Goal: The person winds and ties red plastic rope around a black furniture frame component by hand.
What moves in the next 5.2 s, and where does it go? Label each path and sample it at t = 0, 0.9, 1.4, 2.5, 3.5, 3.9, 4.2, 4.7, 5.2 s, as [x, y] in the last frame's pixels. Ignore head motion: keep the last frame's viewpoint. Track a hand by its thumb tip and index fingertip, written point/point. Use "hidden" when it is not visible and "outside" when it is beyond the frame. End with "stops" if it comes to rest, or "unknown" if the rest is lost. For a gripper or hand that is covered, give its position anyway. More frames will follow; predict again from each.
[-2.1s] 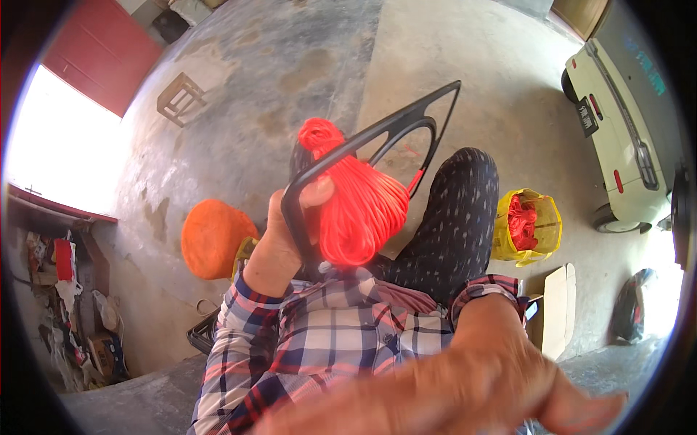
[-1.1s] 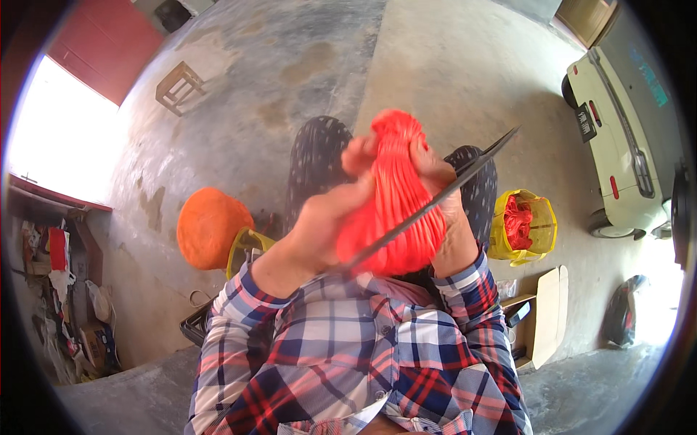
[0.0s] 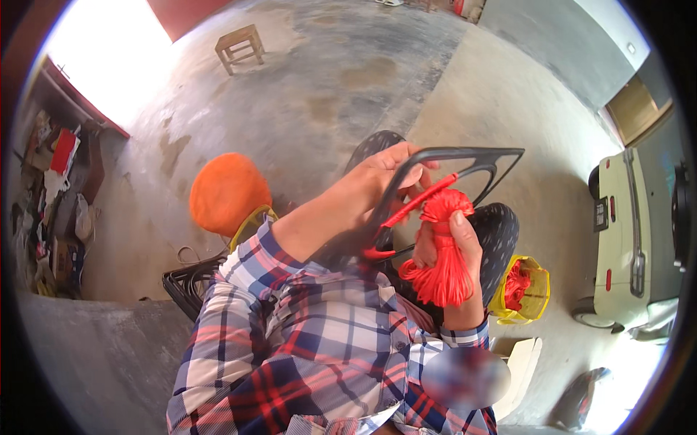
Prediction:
black plastic frame with mesh panel: [430, 201] [448, 194] [444, 191] [421, 193] [441, 199] [459, 244] [459, 219] [430, 188] [400, 172]
bundle of red plastic rope: [443, 245] [446, 242] [436, 247] [499, 238] [432, 222] [450, 211] [459, 195] [498, 245] [500, 246]
right hand: [464, 209]/[424, 214] [462, 207]/[431, 212] [449, 205]/[420, 213] [531, 204]/[507, 196] [458, 222]/[457, 204] [489, 191]/[453, 159] [494, 198]/[474, 172] [530, 228]/[509, 210] [552, 239]/[519, 219]

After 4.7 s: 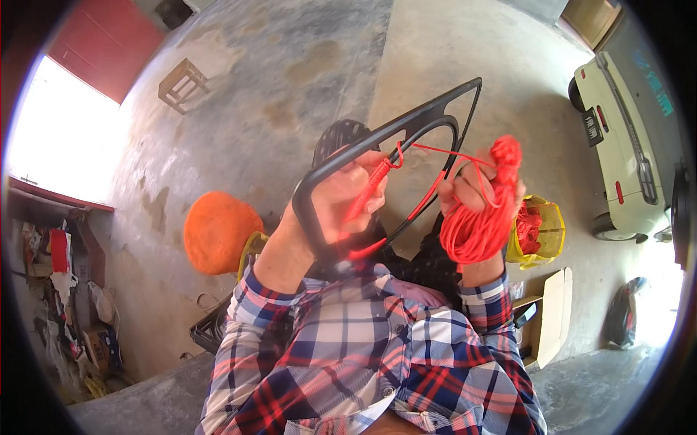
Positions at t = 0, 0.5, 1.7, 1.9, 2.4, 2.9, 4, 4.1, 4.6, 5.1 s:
black plastic frame with mesh panel: [387, 176] [352, 168] [433, 211] [406, 193] [366, 173] [376, 172] [394, 194] [385, 185] [371, 173] [400, 174]
bundle of red plastic rope: [485, 209] [484, 213] [418, 207] [407, 155] [490, 165] [411, 224] [437, 187] [458, 206] [469, 177] [394, 191]
left hand: [357, 167]/[385, 156] [330, 166]/[340, 134] [381, 195]/[405, 182] [341, 154]/[402, 178] [346, 171]/[355, 144] [342, 145]/[371, 147] [341, 158]/[402, 180] [352, 169]/[392, 166] [348, 159]/[363, 144] [388, 174]/[401, 155]
right hand: [516, 178]/[485, 168] [543, 188]/[498, 177] [444, 173]/[405, 154] [459, 159]/[434, 139] [550, 181]/[524, 138] [421, 212]/[415, 180] [472, 165]/[451, 148] [499, 186]/[466, 165] [503, 162]/[478, 152] [431, 179]/[436, 153]

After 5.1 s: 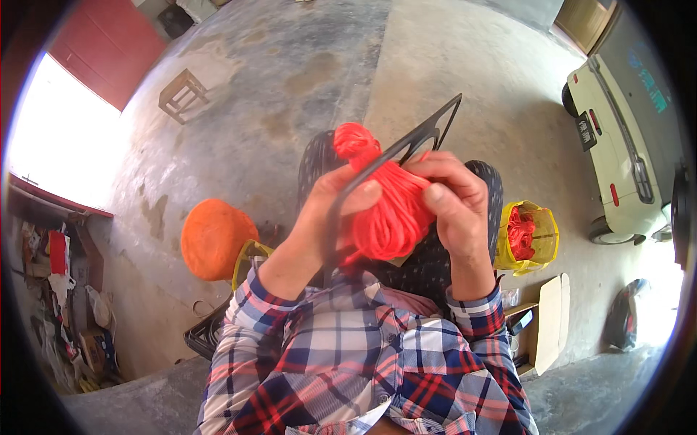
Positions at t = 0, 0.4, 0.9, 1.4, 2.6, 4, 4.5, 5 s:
black plastic frame with mesh panel: [387, 179] [424, 221] [380, 189] [334, 176] [374, 187] [438, 242] [354, 183] [362, 182]
bundle of red plastic rope: [381, 196] [409, 191] [476, 237] [506, 189] [485, 220] [408, 218] [526, 222] [431, 209]
left hand: [374, 179]/[388, 162] [356, 165]/[413, 184] [364, 185]/[378, 163] [303, 160]/[324, 143] [316, 148]/[377, 160] [386, 230]/[414, 207] [323, 168]/[356, 152] [319, 147]/[374, 154]
right hand: [417, 184]/[421, 159] [444, 152]/[408, 136] [525, 200]/[489, 186] [532, 169]/[515, 154] [514, 195]/[488, 173] [453, 191]/[401, 179] [568, 208]/[538, 184] [448, 218]/[433, 178]

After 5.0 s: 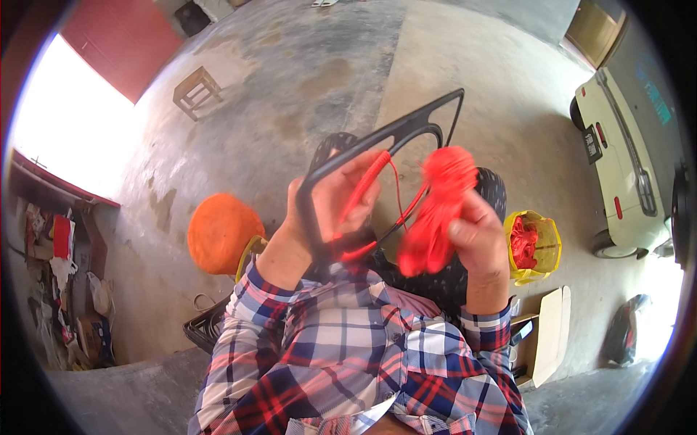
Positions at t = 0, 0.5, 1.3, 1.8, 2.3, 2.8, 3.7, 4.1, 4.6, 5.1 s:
black plastic frame with mesh panel: [372, 179] [411, 189] [390, 192] [355, 175] [403, 184] [426, 210] [365, 173] [405, 185] [418, 207] [377, 182]
bundle of red plastic rope: [438, 209] [402, 205] [434, 201] [481, 223] [400, 189] [415, 168] [469, 207] [403, 195] [411, 170] [462, 222]
left hand: [334, 144]/[385, 154] [391, 192]/[414, 173] [335, 154]/[401, 181] [334, 163]/[351, 140] [368, 167]/[398, 169] [358, 180]/[421, 206] [338, 157]/[365, 141] [379, 177]/[411, 172] [387, 220]/[400, 178] [366, 175]/[381, 149]
right hand: [453, 217]/[441, 180] [426, 188]/[438, 187] [476, 181]/[454, 165] [521, 188]/[490, 186] [400, 194]/[415, 161] [451, 162]/[427, 147] [496, 182]/[467, 173] [407, 189]/[420, 176] [459, 163]/[433, 144] [505, 207]/[457, 184]

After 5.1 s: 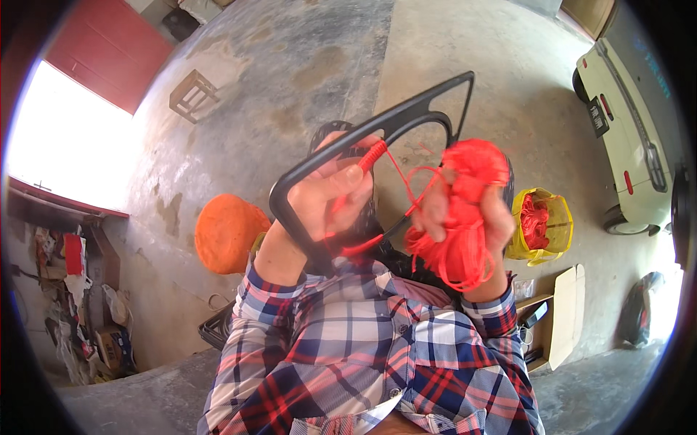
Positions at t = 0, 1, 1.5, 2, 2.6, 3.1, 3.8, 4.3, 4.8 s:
black plastic frame with mesh panel: [370, 172] [375, 173] [360, 169] [353, 169] [396, 177] [394, 187] [326, 166] [374, 169] [432, 208]
bundle of red plastic rope: [463, 209] [419, 214] [478, 171] [522, 183] [389, 193] [431, 179] [549, 236] [437, 235] [399, 206]
left hand: [356, 166]/[373, 136] [370, 159]/[381, 142] [331, 148]/[355, 131] [320, 146]/[348, 129] [381, 174]/[400, 161] [318, 125]/[411, 158] [295, 147]/[314, 121] [305, 132]/[390, 147] [369, 171]/[400, 163]
right hand: [509, 190]/[455, 168] [420, 202]/[401, 176] [506, 157]/[495, 149] [539, 167]/[523, 147] [451, 177]/[444, 160] [454, 169]/[440, 152] [570, 206]/[552, 206] [453, 245]/[428, 180] [446, 171]/[423, 152]

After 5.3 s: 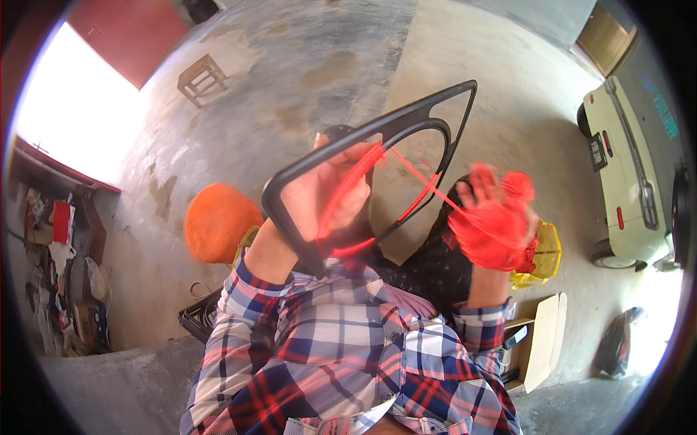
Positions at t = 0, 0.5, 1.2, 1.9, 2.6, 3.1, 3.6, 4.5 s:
black plastic frame with mesh panel: [370, 174] [345, 172] [395, 192] [370, 178] [381, 180] [373, 175] [396, 184] [398, 195]
bundle of red plastic rope: [497, 226] [506, 235] [380, 194] [522, 231] [411, 193] [427, 183] [389, 201] [403, 165]
left hand: [316, 131]/[378, 144] [320, 151]/[340, 129] [362, 150]/[403, 152] [353, 171]/[380, 149] [365, 174]/[381, 157] [349, 158]/[375, 145] [321, 140]/[394, 151] [331, 135]/[411, 174]
right hand: [530, 199]/[510, 175] [539, 216]/[514, 211] [451, 182]/[440, 164] [564, 216]/[547, 208] [402, 162]/[400, 158] [457, 169]/[442, 157] [403, 178]/[424, 168] [447, 173]/[432, 156]

